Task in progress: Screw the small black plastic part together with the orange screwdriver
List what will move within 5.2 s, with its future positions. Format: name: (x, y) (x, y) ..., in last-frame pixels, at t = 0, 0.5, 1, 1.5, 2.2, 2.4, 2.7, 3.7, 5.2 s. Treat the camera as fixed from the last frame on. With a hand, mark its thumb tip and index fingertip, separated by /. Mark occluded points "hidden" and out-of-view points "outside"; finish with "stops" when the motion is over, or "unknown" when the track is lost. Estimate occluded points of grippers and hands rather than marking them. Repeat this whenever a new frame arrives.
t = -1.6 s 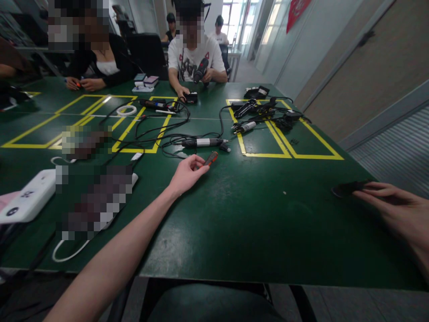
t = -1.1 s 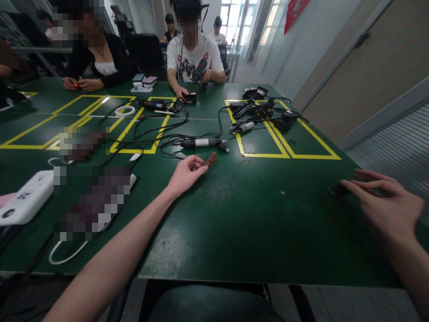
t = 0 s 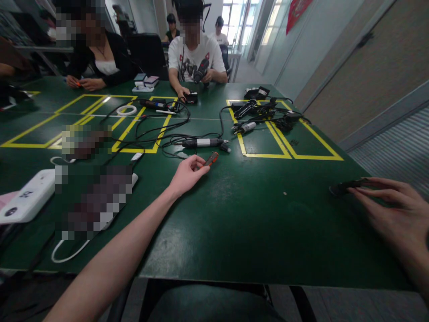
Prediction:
right hand: (349, 190)/(358, 195) (364, 182)/(359, 182) unknown

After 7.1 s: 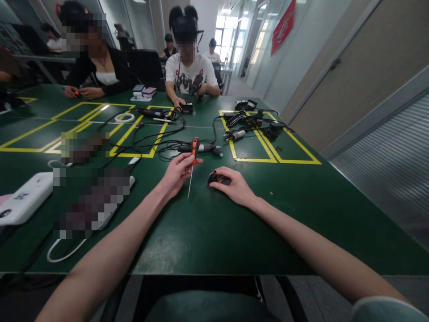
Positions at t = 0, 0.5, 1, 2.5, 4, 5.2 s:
orange and black screwdriver: (194, 157) (204, 163) (224, 149) (222, 152) (228, 155) (229, 156)
small black plastic part: (215, 179) (213, 178) (212, 177) (206, 185) (209, 187) (209, 187)
left hand: (199, 157)/(194, 158) (209, 166)/(204, 164) (213, 183)/(214, 170) (210, 193)/(206, 189) (212, 195)/(210, 187) (212, 196)/(213, 183)
right hand: (208, 184)/(209, 179) (222, 167)/(220, 161) (214, 149)/(215, 148) (220, 161)/(206, 142) (226, 147)/(216, 137) (232, 144)/(216, 142)

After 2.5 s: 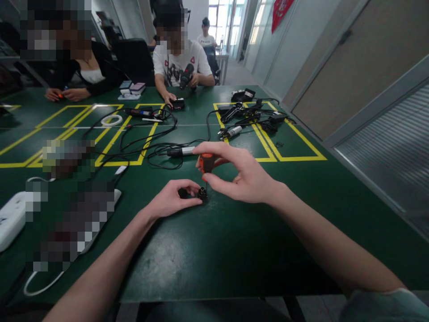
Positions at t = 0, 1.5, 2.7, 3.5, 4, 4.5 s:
orange and black screwdriver: (207, 166) (213, 171) stops
left hand: (202, 202)/(199, 197) (205, 206)/(203, 195) (204, 206)/(207, 190) stops
right hand: (206, 176)/(186, 157) (211, 162)/(197, 151) (215, 160)/(196, 157) (209, 163)/(199, 159) (209, 164)/(199, 160) (209, 160)/(198, 151)

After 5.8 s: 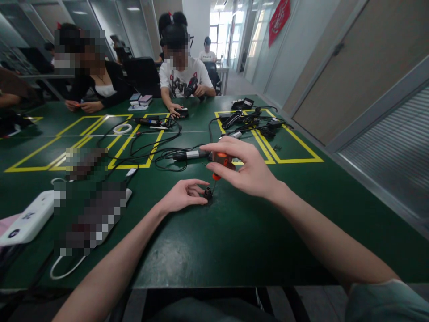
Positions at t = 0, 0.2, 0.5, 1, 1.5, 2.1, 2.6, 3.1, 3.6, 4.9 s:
right hand: (206, 165)/(198, 152) (214, 163)/(199, 153) (206, 167)/(205, 159) (206, 171)/(217, 163) (203, 175)/(215, 177) (212, 181)/(207, 177) (210, 180)/(207, 178) (211, 182)/(205, 182) (205, 183)/(206, 180) (211, 172)/(207, 142)

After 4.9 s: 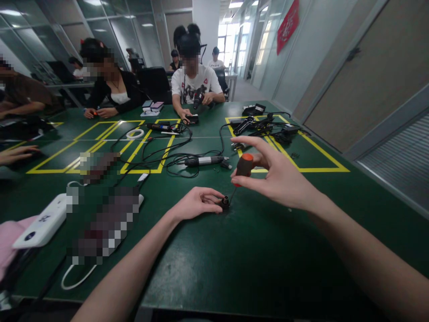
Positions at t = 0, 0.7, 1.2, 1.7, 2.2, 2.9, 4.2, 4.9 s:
orange and black screwdriver: (243, 172) (241, 172) (242, 175) (240, 176) (241, 177) (240, 179) (252, 174) (254, 173)
right hand: (231, 180)/(226, 148) (240, 166)/(231, 158) (240, 168)/(228, 166) (241, 167)/(233, 161) (241, 168)/(230, 167) (237, 170)/(225, 159) (254, 150)/(244, 177) (258, 154)/(251, 169)

